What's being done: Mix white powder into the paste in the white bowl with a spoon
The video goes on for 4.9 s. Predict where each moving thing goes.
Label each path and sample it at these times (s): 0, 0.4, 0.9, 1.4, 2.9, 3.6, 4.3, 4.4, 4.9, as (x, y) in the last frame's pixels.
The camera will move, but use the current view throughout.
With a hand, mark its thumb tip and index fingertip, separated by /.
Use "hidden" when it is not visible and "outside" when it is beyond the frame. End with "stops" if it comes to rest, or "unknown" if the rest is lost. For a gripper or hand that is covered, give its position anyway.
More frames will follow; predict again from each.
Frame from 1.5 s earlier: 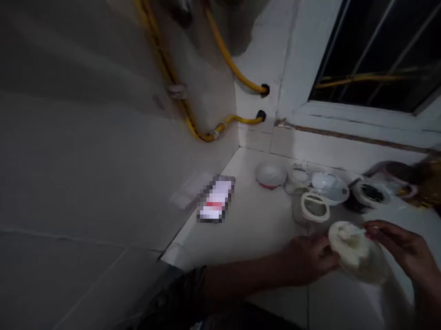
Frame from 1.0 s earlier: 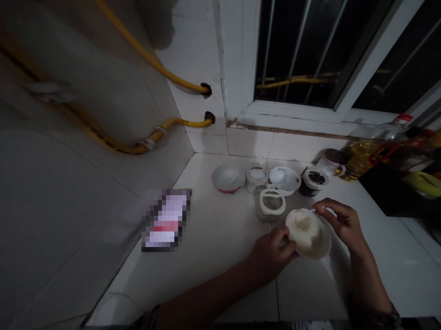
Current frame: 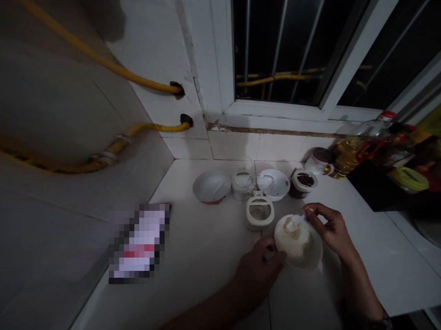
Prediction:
small white plastic spoon: (298, 222) (298, 222) (296, 224) (298, 223) (299, 217) (285, 212) (297, 224) stops
right hand: (306, 211)/(302, 214) (304, 211)/(303, 213) (301, 216)/(301, 221) (306, 211)/(305, 211) (308, 208)/(307, 206) (305, 211)/(300, 209) (306, 213)/(305, 216) stops

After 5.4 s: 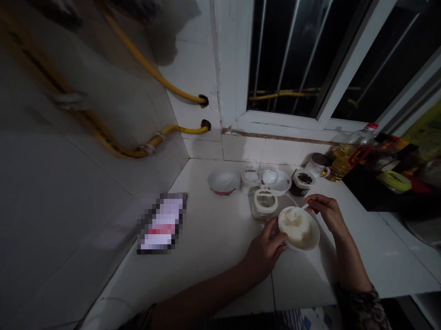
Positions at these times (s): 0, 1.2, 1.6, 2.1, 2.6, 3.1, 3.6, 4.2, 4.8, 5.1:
small white plastic spoon: (299, 211) (301, 208) (298, 211) (298, 211) (301, 210) (297, 201) (281, 199) (297, 215) (300, 212) (300, 212)
right hand: (307, 201)/(306, 202) (314, 199)/(311, 201) (305, 201)/(305, 209) (303, 204)/(301, 208) (310, 201)/(308, 202) (308, 194)/(307, 195) (297, 201)/(291, 201) (301, 206)/(300, 212) (307, 202)/(306, 205) (307, 201)/(306, 203)

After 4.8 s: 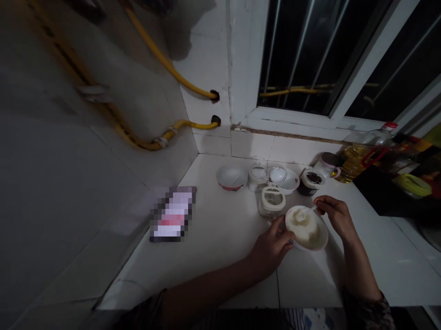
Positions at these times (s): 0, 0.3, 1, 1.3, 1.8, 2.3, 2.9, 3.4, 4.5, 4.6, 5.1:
small white plastic spoon: (307, 212) (307, 212) (308, 210) (308, 208) (280, 203) (308, 208) (308, 210) (308, 209) (304, 199) (297, 194) (305, 201)
right hand: (315, 202)/(314, 205) (315, 201)/(314, 203) (316, 202)/(315, 203) (317, 202)/(316, 202) (292, 204)/(284, 206) (321, 201)/(319, 204) (315, 201)/(315, 204) (316, 200)/(315, 202) (318, 192)/(315, 194) (314, 189)/(310, 191) (321, 197)/(316, 200)

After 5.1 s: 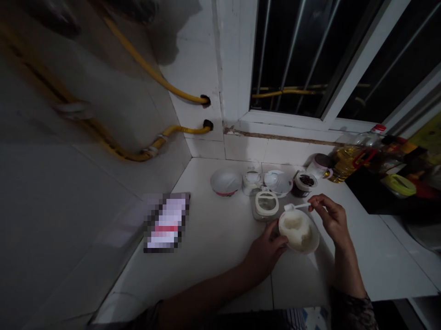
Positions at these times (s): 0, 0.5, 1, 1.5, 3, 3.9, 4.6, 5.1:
small white plastic spoon: (297, 206) (296, 218) (298, 215) (300, 211) (299, 215) (301, 214) (273, 206) (300, 214)
right hand: (312, 202)/(308, 205) (300, 211)/(298, 217) (306, 207)/(305, 209) (309, 204)/(308, 205) (306, 205)/(304, 209) (308, 205)/(307, 207) (287, 209)/(278, 209) (308, 206)/(306, 210)

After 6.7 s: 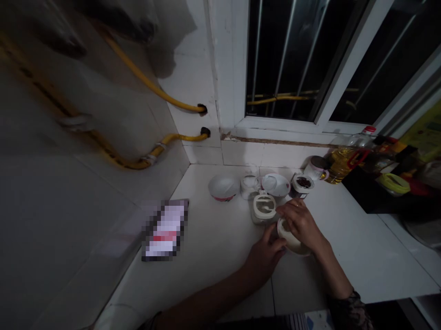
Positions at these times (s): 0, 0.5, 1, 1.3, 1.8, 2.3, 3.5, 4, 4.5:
small white plastic spoon: (271, 210) (299, 214) (298, 218) (299, 217) (300, 216) (293, 218) (286, 205) (293, 220) (299, 217)
right hand: (284, 213)/(276, 214) (311, 209)/(306, 211) (305, 207)/(303, 211) (308, 206)/(307, 209) (308, 208)/(306, 209) (297, 210)/(296, 216) (304, 205)/(298, 207) (299, 213)/(294, 217) (309, 208)/(308, 210)

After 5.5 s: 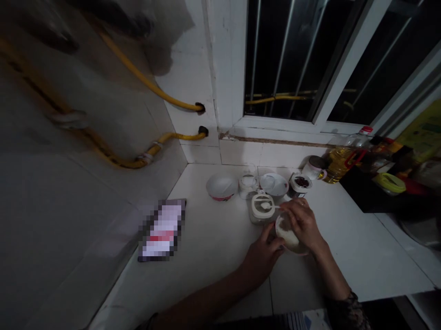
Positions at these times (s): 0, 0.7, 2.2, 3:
small white plastic spoon: (272, 206) (295, 219) (299, 213) (294, 209)
right hand: (286, 209)/(279, 210) (301, 212)/(297, 214) (307, 206)/(306, 207) (309, 209)/(305, 213)

